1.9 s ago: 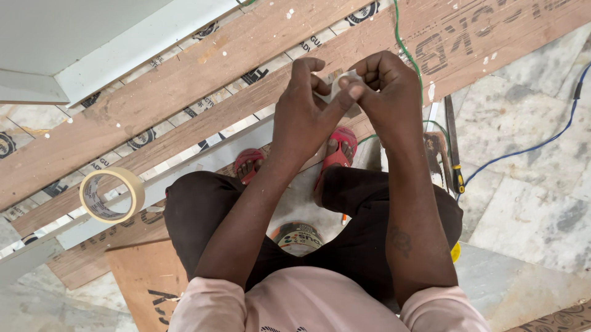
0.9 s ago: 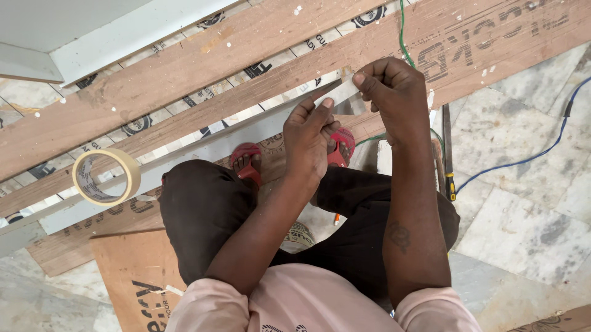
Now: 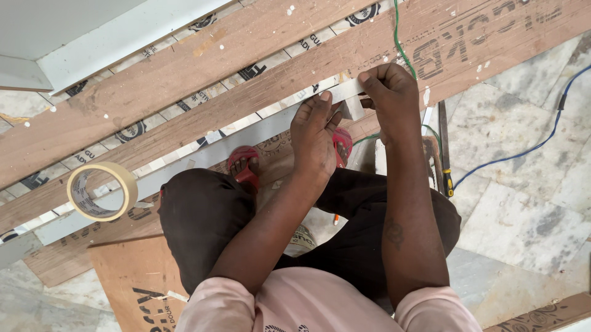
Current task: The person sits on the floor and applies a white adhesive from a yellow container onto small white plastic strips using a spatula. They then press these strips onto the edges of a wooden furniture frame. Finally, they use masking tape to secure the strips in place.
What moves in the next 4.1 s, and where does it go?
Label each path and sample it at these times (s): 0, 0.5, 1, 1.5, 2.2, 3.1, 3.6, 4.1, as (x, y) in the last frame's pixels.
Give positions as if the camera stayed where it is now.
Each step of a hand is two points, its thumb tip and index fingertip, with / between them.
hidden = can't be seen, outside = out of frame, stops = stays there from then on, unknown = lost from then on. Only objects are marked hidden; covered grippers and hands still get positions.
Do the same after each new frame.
left hand: (323, 96)/(325, 98) (324, 98)/(328, 99) (324, 97)/(328, 99) (325, 97)/(330, 100) (330, 89)/(336, 93) (335, 88)/(341, 85) (334, 84)/(340, 87) (334, 83)/(340, 81)
right hand: (363, 73)/(365, 78) (365, 72)/(367, 76) (364, 73)/(366, 77) (365, 73)/(365, 77) (361, 75)/(360, 78) (360, 75)/(356, 76) (361, 73)/(359, 76) (342, 89)/(356, 78)

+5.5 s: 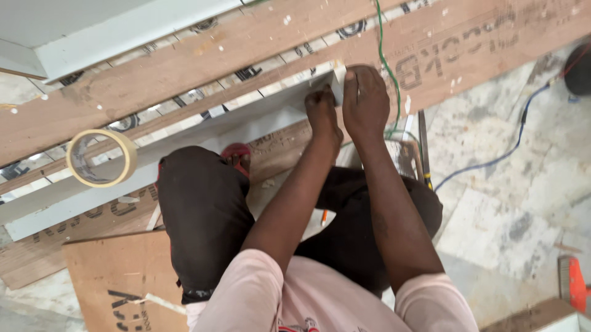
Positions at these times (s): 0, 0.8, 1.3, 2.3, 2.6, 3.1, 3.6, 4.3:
short piece of masking tape: (339, 76) (336, 72) (343, 74) (351, 71) (341, 74) (341, 74) (345, 70) (338, 69)
left hand: (327, 83)/(328, 86) (326, 93)/(320, 95) (348, 66)/(337, 49) (345, 78)/(337, 62) (343, 77)/(335, 62) (344, 77)/(335, 61) (345, 74)/(335, 58) (331, 57)/(330, 58)
right hand: (352, 72)/(350, 70) (353, 70)/(342, 69) (359, 70)/(347, 71) (361, 96)/(350, 75) (354, 84)/(348, 77) (350, 78)/(347, 80) (365, 80)/(355, 71) (353, 72)/(346, 71)

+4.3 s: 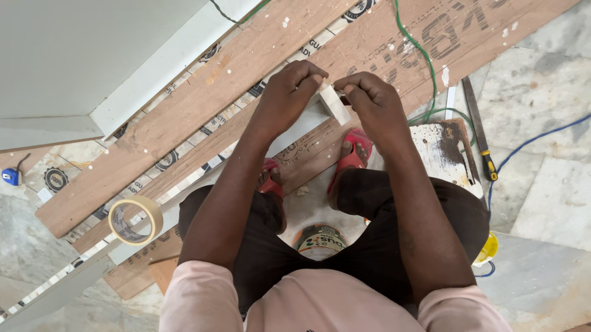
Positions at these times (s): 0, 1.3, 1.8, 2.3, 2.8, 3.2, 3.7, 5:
roll of masking tape: (135, 220) (135, 220) (135, 220) (135, 220) (139, 180) (89, 219) (131, 191) (149, 154)
short piece of masking tape: (327, 90) (330, 93) (333, 90) (305, 87) hidden hidden hidden hidden
left hand: (318, 79)/(320, 78) (331, 92)/(321, 83) (332, 87)/(323, 81) (283, 73)/(266, 49) (167, 189)/(152, 182) (76, 229)/(105, 185) (171, 211)/(158, 185) (203, 134)/(172, 115)
right hand: (344, 90)/(339, 89) (341, 85)/(344, 94) (344, 78)/(345, 88) (358, 42)/(358, 45) (257, 96)/(259, 100) (186, 211)/(159, 195) (186, 193)/(187, 175) (180, 137)/(173, 141)

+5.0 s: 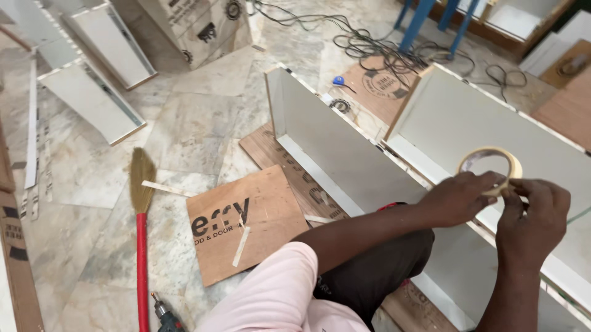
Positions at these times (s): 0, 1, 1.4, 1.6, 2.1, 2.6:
roll of masking tape: (489, 172) (502, 182) (504, 183) (503, 182) (505, 180) (509, 182)
left hand: (492, 200)/(501, 176) (497, 209)/(513, 192) (499, 209)/(516, 192) (499, 209)/(515, 192) (506, 209)/(519, 190) (509, 211)/(526, 191)
right hand: (512, 192)/(514, 190) (515, 209)/(519, 214) (517, 207)/(520, 212) (517, 209)/(522, 211) (523, 209)/(525, 209) (537, 211)/(537, 213)

